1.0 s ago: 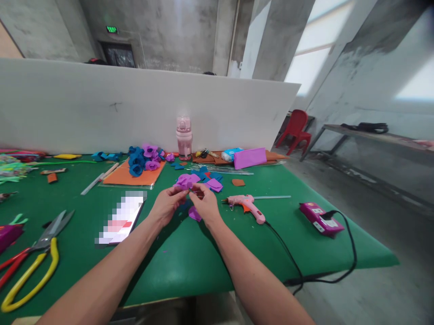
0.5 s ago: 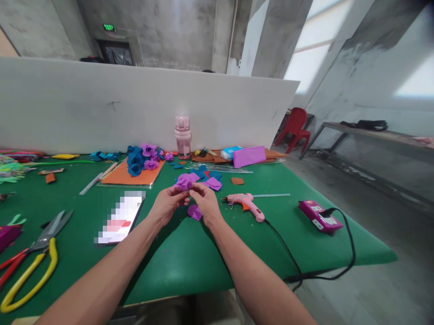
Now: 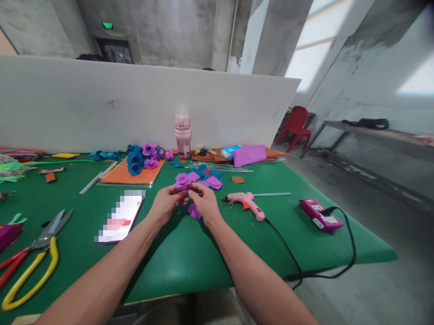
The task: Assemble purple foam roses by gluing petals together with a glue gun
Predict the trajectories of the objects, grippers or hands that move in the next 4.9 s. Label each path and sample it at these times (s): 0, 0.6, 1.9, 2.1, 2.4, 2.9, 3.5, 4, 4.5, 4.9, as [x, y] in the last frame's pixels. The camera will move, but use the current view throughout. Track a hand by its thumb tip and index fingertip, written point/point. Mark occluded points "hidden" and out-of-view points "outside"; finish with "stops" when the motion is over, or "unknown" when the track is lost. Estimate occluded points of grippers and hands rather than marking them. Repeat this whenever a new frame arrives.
pink hot glue gun: [247, 200] [247, 200] [244, 197] [247, 196] [226, 200] [213, 195] [209, 195] [209, 194] [209, 195] [213, 195]
right hand: [189, 191]/[186, 185] [191, 189]/[187, 183] [249, 206]/[250, 205] [252, 206]/[244, 206] [230, 210]/[224, 210] [214, 207]/[213, 210] [211, 205]/[207, 208] [210, 206]/[208, 208] [210, 207]/[207, 206] [214, 208]/[211, 209]

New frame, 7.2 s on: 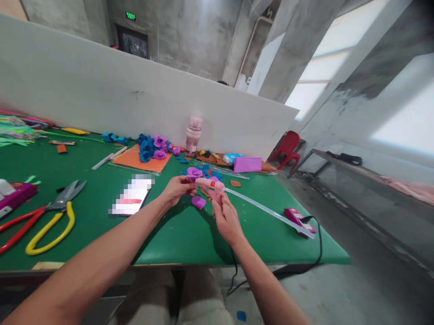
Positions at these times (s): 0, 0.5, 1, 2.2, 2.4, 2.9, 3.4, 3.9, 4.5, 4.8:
pink hot glue gun: [215, 189] [217, 189] [216, 188] [243, 196] [243, 198] stops
right hand: [214, 201]/[210, 192] [217, 200]/[212, 199] [215, 200]/[210, 199] [241, 197]/[243, 208] [244, 198]/[247, 199] [199, 186]/[196, 181] [198, 186]/[197, 177] [197, 186]/[195, 177] [198, 187]/[193, 177] [202, 185]/[198, 176]

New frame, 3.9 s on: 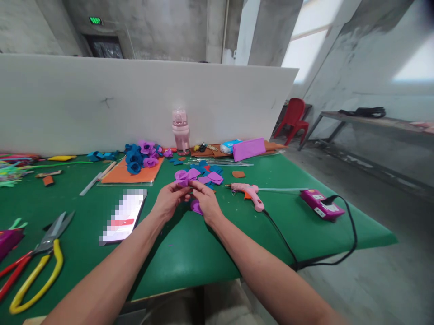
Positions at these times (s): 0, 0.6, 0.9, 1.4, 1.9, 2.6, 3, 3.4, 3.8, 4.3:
purple foam rose: [182, 178] [180, 178] [179, 177] [189, 178] stops
left hand: [192, 189]/[190, 184] [190, 188]/[189, 184] [189, 188]/[186, 186] [192, 194]/[190, 190] stops
right hand: [191, 191]/[187, 181] [192, 192]/[185, 182] [195, 190]/[189, 180] [182, 191]/[188, 186] [188, 189]/[191, 186] [196, 184]/[194, 185] [188, 188]/[190, 190] [194, 187]/[194, 188] [190, 191]/[192, 190] [190, 188]/[190, 191]

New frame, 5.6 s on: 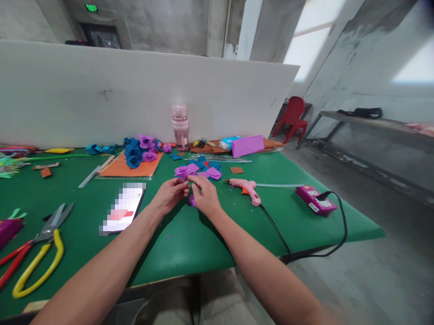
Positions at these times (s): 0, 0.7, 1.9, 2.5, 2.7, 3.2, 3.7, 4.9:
purple foam rose: [182, 172] [187, 173] [186, 184] [185, 184] [184, 185] [183, 186] [181, 189] [180, 190]
left hand: [190, 184]/[185, 184] [194, 187]/[194, 183] [183, 180]/[183, 178] [179, 175]/[180, 176] [181, 177]/[181, 177] [179, 176]/[179, 180] [180, 178]/[179, 179] [180, 178]/[175, 180]
right hand: [194, 185]/[185, 178] [189, 183]/[188, 181] [191, 187]/[187, 187] [192, 187]/[187, 187] [191, 187]/[188, 187] [191, 186]/[187, 187] [190, 188]/[185, 189] [190, 189]/[184, 190]

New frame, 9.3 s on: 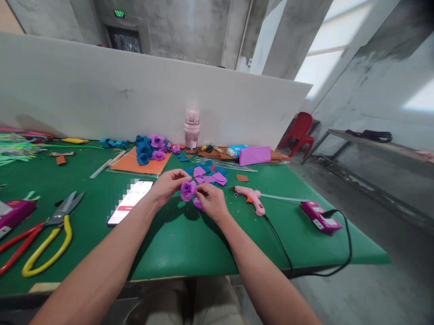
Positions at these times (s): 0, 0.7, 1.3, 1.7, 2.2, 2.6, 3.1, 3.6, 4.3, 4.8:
purple foam rose: [188, 190] [188, 190] [187, 192] [192, 183] [200, 176] [199, 175] [198, 175] [199, 176] [205, 174] [200, 177]
left hand: [193, 179]/[189, 179] [194, 179]/[189, 182] [193, 179]/[187, 184] [186, 167]/[186, 176] [196, 182]/[194, 183] [201, 186]/[199, 182] [201, 185]/[199, 183] [197, 186]/[199, 185] [199, 181]/[199, 180] [186, 170]/[187, 168]
right hand: [196, 191]/[192, 193] [195, 193]/[192, 193] [195, 193]/[191, 194] [197, 190]/[195, 193] [198, 185]/[198, 186] [198, 186]/[199, 188] [195, 187]/[198, 189] [193, 192]/[189, 192] [197, 184]/[197, 186] [201, 186]/[198, 189]

